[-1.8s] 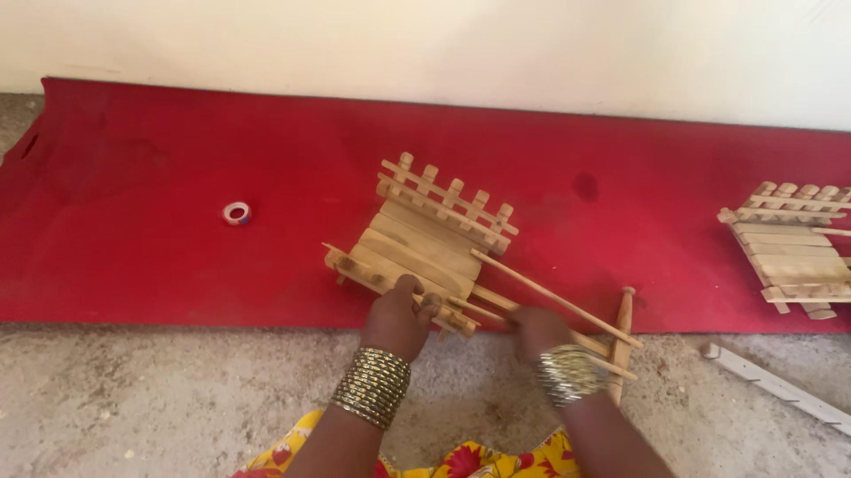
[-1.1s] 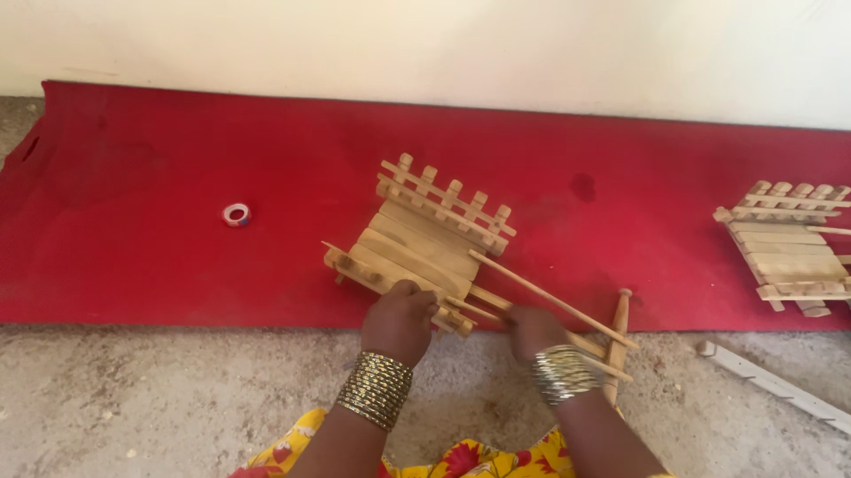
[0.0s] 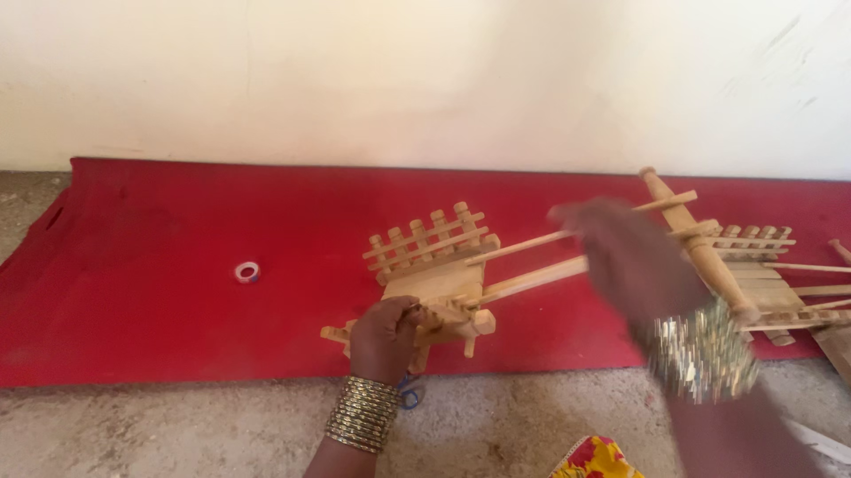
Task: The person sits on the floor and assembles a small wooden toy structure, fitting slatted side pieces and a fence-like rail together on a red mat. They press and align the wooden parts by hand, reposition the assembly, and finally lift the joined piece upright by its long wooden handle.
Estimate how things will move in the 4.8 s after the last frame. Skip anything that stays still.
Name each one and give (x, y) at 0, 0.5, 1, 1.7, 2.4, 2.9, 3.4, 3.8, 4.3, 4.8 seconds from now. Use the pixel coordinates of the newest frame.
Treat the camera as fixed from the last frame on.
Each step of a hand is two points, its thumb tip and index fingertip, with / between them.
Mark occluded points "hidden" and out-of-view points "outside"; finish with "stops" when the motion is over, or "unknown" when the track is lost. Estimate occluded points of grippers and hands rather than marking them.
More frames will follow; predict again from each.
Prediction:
wooden toy cart with slatted rails and long handle: (441, 283) (478, 290) (442, 313) (459, 306) (483, 307) (467, 292) (465, 289) (464, 289) (459, 284) (461, 291)
left hand: (419, 311)/(415, 301) (424, 310)/(430, 304) (369, 295)/(372, 298) (389, 302)/(383, 311) (425, 302)/(415, 314) (416, 297)/(409, 308) (417, 296)/(409, 307) (416, 298)/(410, 308) (408, 293)/(405, 298) (411, 301)/(406, 301)
right hand: (587, 241)/(556, 230) (517, 316)/(516, 293) (462, 352)/(448, 333) (523, 277)/(528, 245) (528, 289)/(540, 253) (508, 201)/(529, 157) (486, 239)/(496, 224) (487, 128)/(514, 112) (473, 249)/(475, 252) (473, 189)/(489, 158)

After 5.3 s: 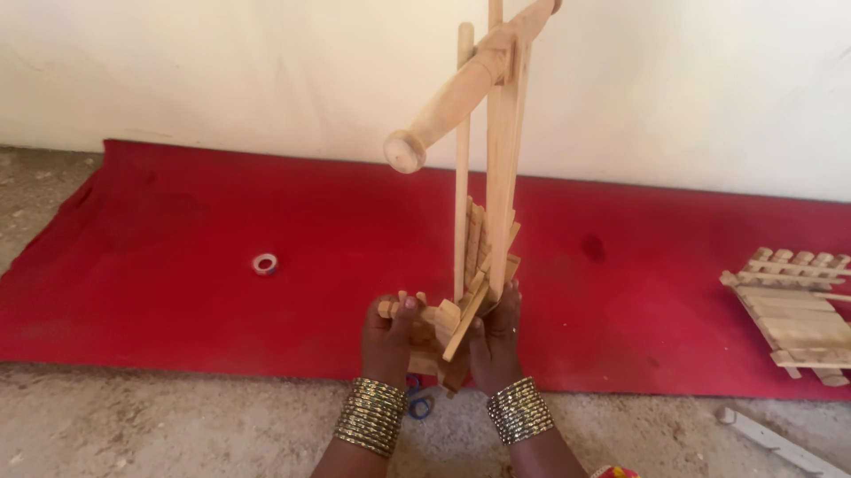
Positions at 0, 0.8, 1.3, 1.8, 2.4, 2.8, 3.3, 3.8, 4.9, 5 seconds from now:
wooden toy cart with slatted rails and long handle: (468, 292) (471, 300) (485, 303) (462, 300) (461, 296) (463, 297) (465, 294) (465, 292) (484, 287) (484, 285)
left hand: (409, 301)/(407, 304) (410, 304)/(408, 307) (424, 308)/(420, 312) (401, 297)/(400, 305) (397, 294)/(398, 302) (401, 296)/(402, 304) (403, 298)/(402, 304) (405, 294)/(405, 299) (429, 295)/(425, 301) (432, 295)/(427, 301)
right hand: (475, 318)/(492, 282) (499, 322)/(502, 293) (518, 306)/(523, 299) (494, 347)/(497, 333) (512, 296)/(511, 289) (496, 305)/(503, 295) (499, 287)/(502, 277) (499, 288)/(502, 275) (519, 288)/(521, 279) (528, 253)/(527, 243)

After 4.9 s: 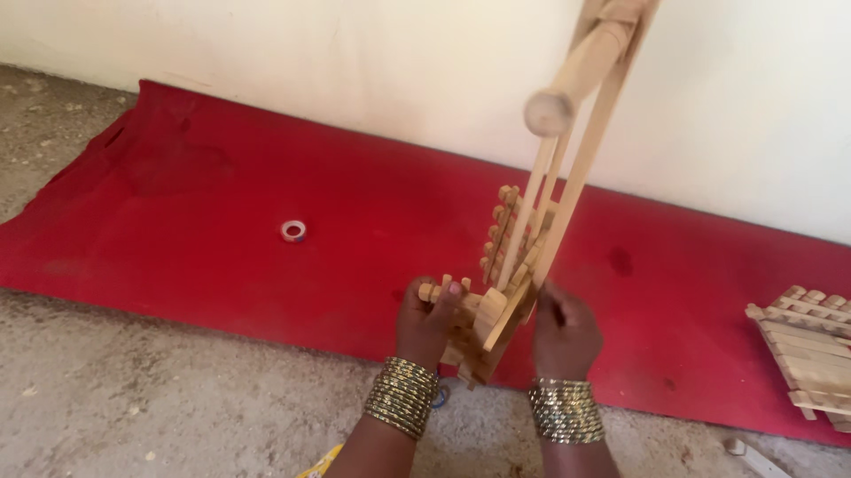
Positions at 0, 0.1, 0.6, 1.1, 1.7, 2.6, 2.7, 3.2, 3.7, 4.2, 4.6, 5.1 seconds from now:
wooden toy cart with slatted rails and long handle: (509, 285) (510, 283) (505, 280) (504, 282) (510, 284) (506, 283) (502, 281) (504, 286) (489, 285) (480, 277) (471, 275) (471, 276)
left hand: (453, 285)/(446, 291) (454, 286)/(448, 291) (446, 285)/(443, 290) (449, 282)/(445, 288) (455, 286)/(448, 291) (454, 285)/(449, 291) (454, 285)/(447, 292) (451, 284)/(443, 293) (427, 279)/(426, 286) (416, 271)/(419, 279) (407, 273)/(411, 283) (407, 270)/(413, 277)
right hand: (544, 291)/(548, 282) (563, 258)/(564, 248) (562, 235)/(559, 223) (591, 163)/(589, 158) (636, 120)/(629, 109) (547, 221)/(530, 200) (520, 273)/(506, 253) (528, 321)/(516, 291) (515, 294)/(503, 277) (495, 299)/(481, 283) (478, 314)/(469, 295) (480, 318)/(476, 299)

